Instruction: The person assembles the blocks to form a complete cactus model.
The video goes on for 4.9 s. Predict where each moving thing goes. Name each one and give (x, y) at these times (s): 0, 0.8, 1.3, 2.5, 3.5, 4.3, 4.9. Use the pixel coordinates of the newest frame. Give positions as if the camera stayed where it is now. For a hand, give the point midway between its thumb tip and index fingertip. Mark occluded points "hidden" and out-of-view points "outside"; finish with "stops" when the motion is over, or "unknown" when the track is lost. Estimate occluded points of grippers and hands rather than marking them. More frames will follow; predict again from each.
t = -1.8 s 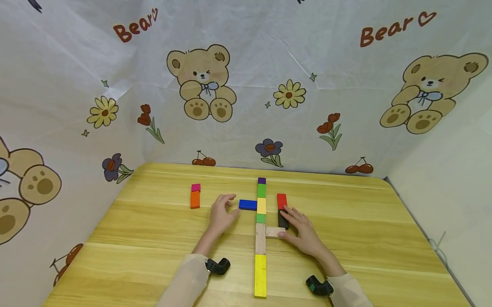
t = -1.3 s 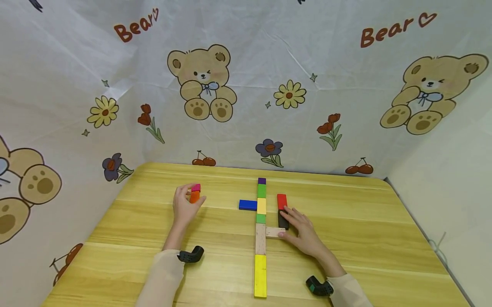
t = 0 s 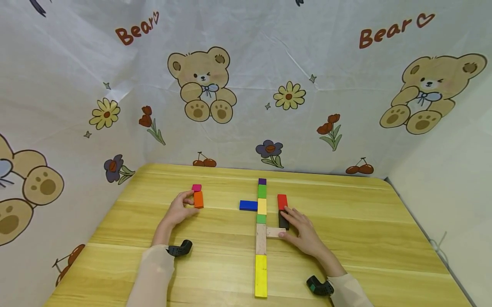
orange rectangular block: (198, 200) (199, 200) (223, 189) (240, 193) stops
left hand: (198, 201) (198, 200) (222, 190) (240, 193) stops

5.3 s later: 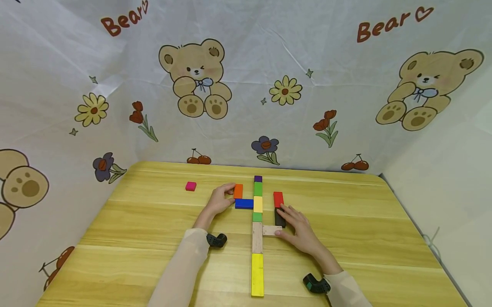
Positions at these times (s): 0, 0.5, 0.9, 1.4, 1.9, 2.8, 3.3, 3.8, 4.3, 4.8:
small magenta block: (191, 186) (191, 186) (191, 186) (192, 187) (193, 187) (195, 186) (206, 174) (228, 174) (232, 176) (234, 181)
left hand: (238, 192) (230, 190) (196, 180) (193, 186) (193, 187) (194, 186) (206, 174) (228, 173) (233, 176) (235, 180)

